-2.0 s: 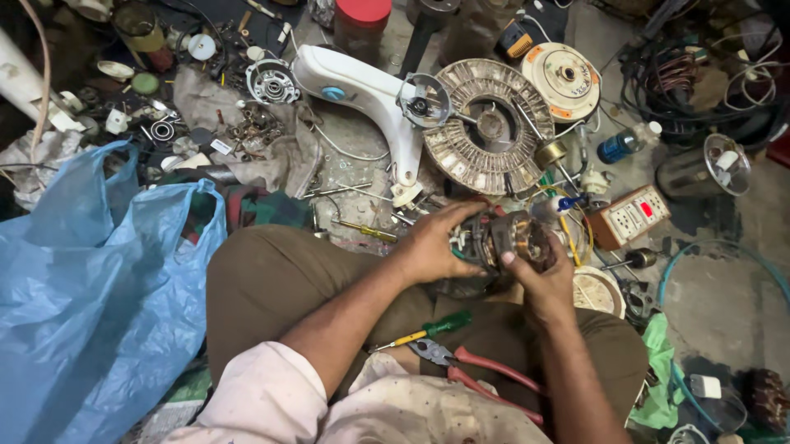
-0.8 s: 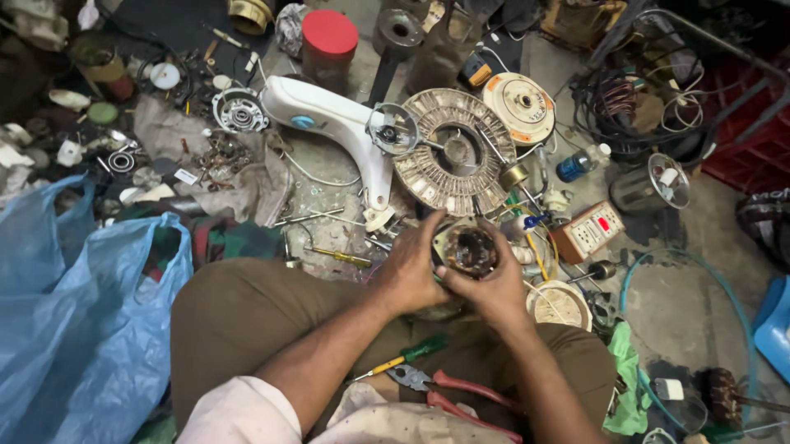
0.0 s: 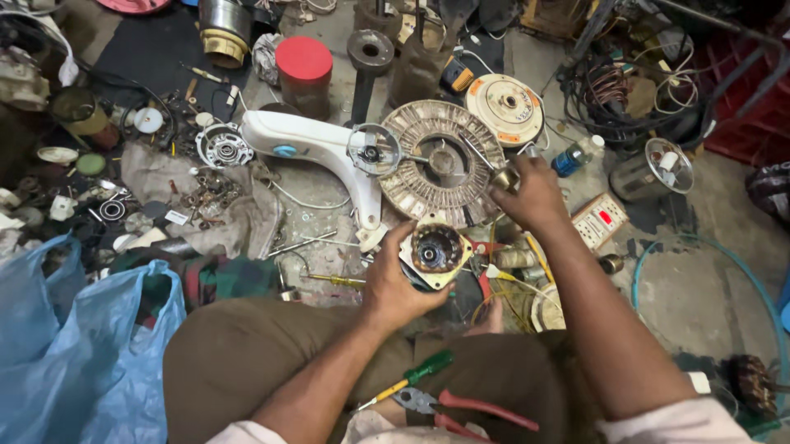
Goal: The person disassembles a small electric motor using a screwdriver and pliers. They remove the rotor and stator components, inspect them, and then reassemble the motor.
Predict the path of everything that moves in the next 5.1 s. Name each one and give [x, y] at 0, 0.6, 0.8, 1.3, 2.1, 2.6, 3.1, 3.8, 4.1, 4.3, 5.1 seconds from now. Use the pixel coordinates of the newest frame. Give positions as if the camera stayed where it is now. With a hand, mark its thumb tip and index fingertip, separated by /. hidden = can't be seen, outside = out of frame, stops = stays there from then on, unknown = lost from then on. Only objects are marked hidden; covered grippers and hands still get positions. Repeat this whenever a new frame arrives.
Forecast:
square motor stator with copper windings: [434, 252] [462, 200] [483, 202] [506, 205] [525, 225] [546, 234] [534, 227] [561, 230] [565, 225] [577, 209] [515, 262]
rotor with long steel shaft: [505, 180] [544, 155] [577, 172] [516, 210] [522, 224] [536, 227] [530, 222] [549, 220] [555, 217] [572, 205] [507, 259]
left hand: [452, 286]/[408, 223] [473, 237]/[431, 168] [495, 240]/[457, 168] [516, 250]/[485, 169] [537, 279]/[507, 188] [550, 288]/[518, 196] [540, 279]/[510, 185] [576, 295]/[530, 165] [572, 288]/[499, 156] [497, 260]/[516, 271] [448, 232]/[509, 228]
right hand: [482, 180]/[503, 139] [550, 124]/[551, 114] [604, 158]/[606, 121] [547, 214]/[564, 160] [622, 206]/[610, 193] [601, 230]/[623, 193] [554, 236]/[573, 183] [572, 259]/[583, 182] [549, 255]/[559, 197] [563, 243]/[582, 179] [525, 300]/[569, 245]

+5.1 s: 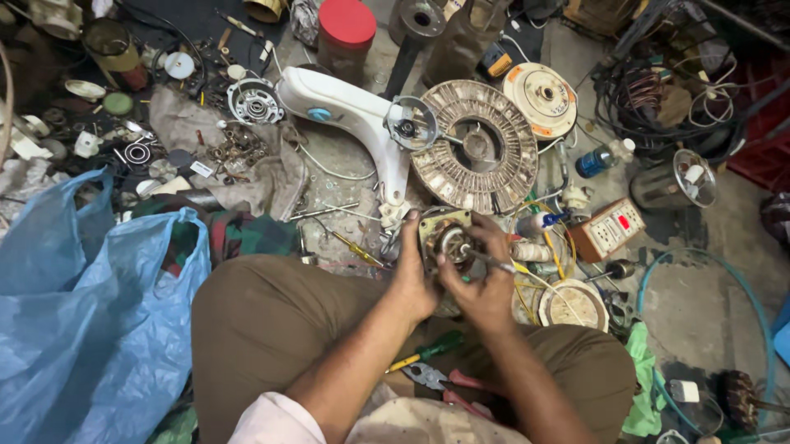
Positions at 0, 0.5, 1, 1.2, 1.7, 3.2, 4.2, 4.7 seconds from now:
square motor stator with copper windings: [444, 239] [436, 238] [444, 252] [448, 252] [449, 257] [449, 256] [386, 264] [383, 275]
rotor with long steel shaft: [456, 244] [454, 242] [455, 258] [461, 257] [462, 263] [458, 261] [387, 265] [380, 277]
left hand: [410, 216]/[450, 220] [400, 213]/[442, 214] [401, 221]/[447, 222] [405, 219]/[451, 223] [408, 222]/[456, 224] [392, 235]/[457, 228] [337, 248]/[394, 240] [374, 236]/[416, 239]
right hand: [443, 260]/[470, 232] [447, 265]/[465, 228] [443, 280]/[467, 244] [444, 266]/[473, 243] [454, 283]/[484, 258] [512, 261]/[528, 256] [613, 440]/[616, 425] outside

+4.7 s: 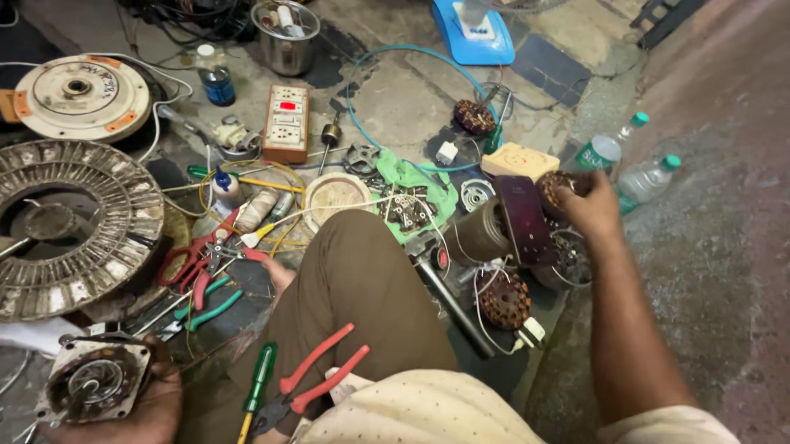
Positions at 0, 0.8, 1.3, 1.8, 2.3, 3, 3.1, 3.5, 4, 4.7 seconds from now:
square motor stator with copper windings: [94, 380] [111, 373] [114, 370] [148, 357] [189, 330] [253, 300] [273, 286] [266, 288] [246, 286] [255, 278]
rotor with long steel shaft: [94, 384] [111, 374] [114, 373] [149, 358] [189, 331] [253, 302] [274, 287] [269, 286] [239, 288] [259, 276]
black smartphone: [525, 220] [510, 228] [506, 229] [471, 207] [413, 241] [456, 187] stops
left hand: [38, 378]/[79, 335] [60, 394]/[86, 346] [62, 392]/[85, 343] [95, 377]/[121, 335] [139, 340]/[171, 307] [210, 323]/[247, 280] [223, 304]/[264, 264] [221, 301]/[258, 267] [196, 307]/[239, 267] [202, 298]/[246, 253]
right hand: [559, 185]/[570, 172] [523, 243]/[520, 247] [533, 245]/[521, 264] [507, 231]/[498, 232] [442, 250]/[448, 270] [410, 223]/[391, 203] [357, 278]/[316, 229] [308, 289]/[272, 283] [248, 294]/[239, 282] [266, 209]/[259, 199]

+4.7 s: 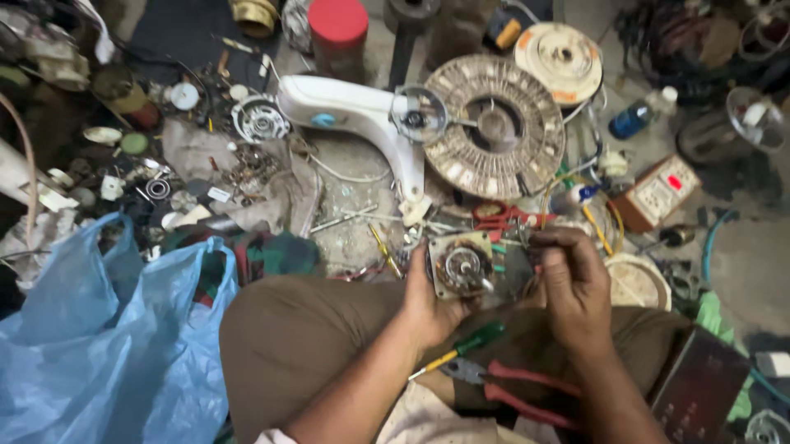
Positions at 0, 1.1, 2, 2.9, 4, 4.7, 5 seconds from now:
square motor stator with copper windings: [460, 265] [472, 271] [475, 263] [467, 264] [465, 260] [460, 245] [449, 254]
rotor with long steel shaft: [464, 266] [477, 273] [480, 266] [469, 264] [471, 262] [461, 244] [451, 248]
left hand: [423, 241]/[473, 245] [431, 240]/[482, 246] [432, 240]/[485, 248] [428, 242]/[479, 246] [425, 236]/[478, 233] [421, 231]/[470, 227] [411, 248]/[459, 237]
right hand: [544, 248]/[540, 234] [469, 315]/[494, 229] [512, 283]/[522, 274] [583, 294]/[565, 278] [408, 147]/[412, 86] [503, 170]/[520, 129] [462, 322]/[478, 257]

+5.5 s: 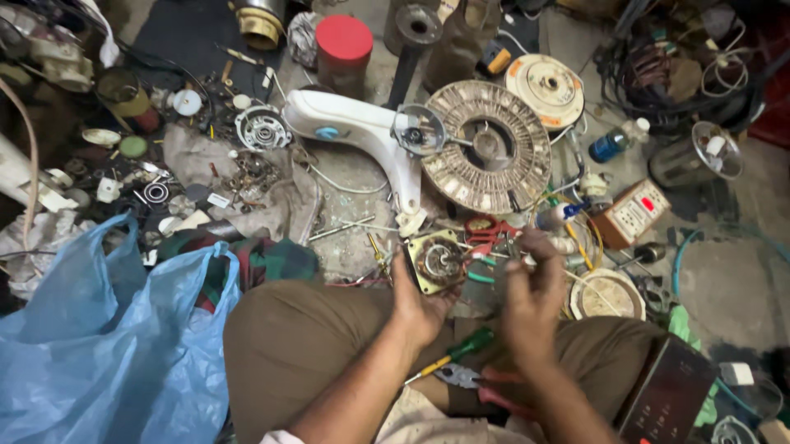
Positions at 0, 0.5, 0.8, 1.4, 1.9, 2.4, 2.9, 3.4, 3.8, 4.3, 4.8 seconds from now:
square motor stator with copper windings: [437, 261] [443, 248] [444, 247] [445, 259] [450, 260] [452, 257] [449, 266] [449, 270] [443, 272] [437, 271] [445, 281]
rotor with long steel shaft: [442, 260] [447, 249] [446, 248] [454, 258] [462, 260] [464, 258] [462, 266] hidden hidden hidden hidden
grey metal motor end cover: [418, 131] [419, 125] [428, 134] [533, 243] [521, 253] [516, 256] [501, 275] [486, 281] [473, 287] [455, 285] [470, 286]
left hand: [400, 249]/[443, 246] [400, 229]/[449, 231] [403, 227]/[453, 229] [405, 244]/[447, 244] [414, 245]/[454, 245] [415, 245]/[454, 246] [416, 248]/[451, 248] [417, 247]/[455, 243] [419, 247]/[451, 241] [415, 246]/[447, 248] [418, 261]/[456, 258]
right hand: [509, 263]/[524, 238] [406, 109]/[421, 72] [421, 110]/[432, 101] [560, 284]/[561, 279] [526, 304]/[539, 299] [519, 304]/[542, 292] [501, 319]/[559, 259] [492, 334]/[547, 267] [488, 339]/[548, 263] [474, 343]/[522, 263] [469, 340]/[520, 260]

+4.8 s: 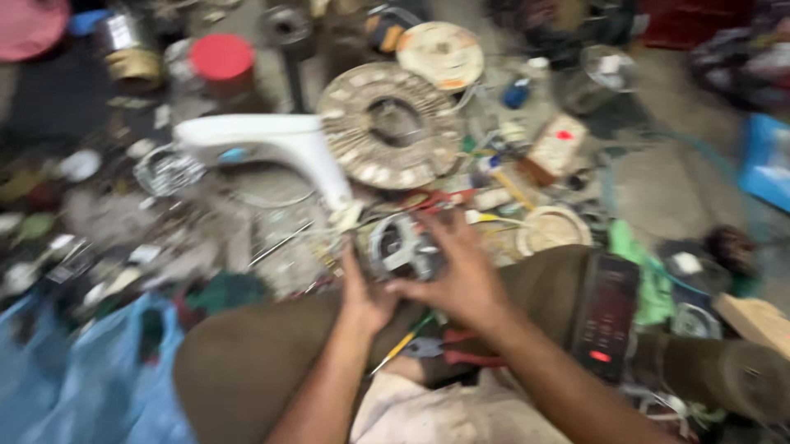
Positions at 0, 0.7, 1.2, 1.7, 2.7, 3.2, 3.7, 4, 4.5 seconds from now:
square motor stator with copper windings: [377, 250] [390, 253] [391, 255] [394, 252] [407, 247] [447, 214] [431, 238] [412, 233] [418, 236]
rotor with long steel shaft: hidden [416, 251] [413, 254] [415, 252] [431, 245] [476, 215] [454, 230] [440, 239] [444, 241]
grey metal motor end cover: [405, 249] [416, 251] [408, 254] [409, 251] [430, 244] [472, 214] [455, 235] [435, 233] [441, 237]
left hand: [344, 240]/[383, 227] [357, 237]/[406, 229] [364, 237]/[415, 232] [363, 239]/[415, 232] [371, 237]/[427, 230] [399, 231]/[428, 214] [408, 233]/[432, 220] [399, 230]/[410, 218] [401, 233]/[415, 220]
right hand: [393, 292]/[416, 210] [406, 293]/[427, 216] [399, 295]/[421, 220] [395, 291]/[421, 217] [454, 205]/[429, 217] [490, 192]/[447, 195] [477, 201]/[447, 201] [460, 237]/[458, 203] [421, 259]/[452, 212]

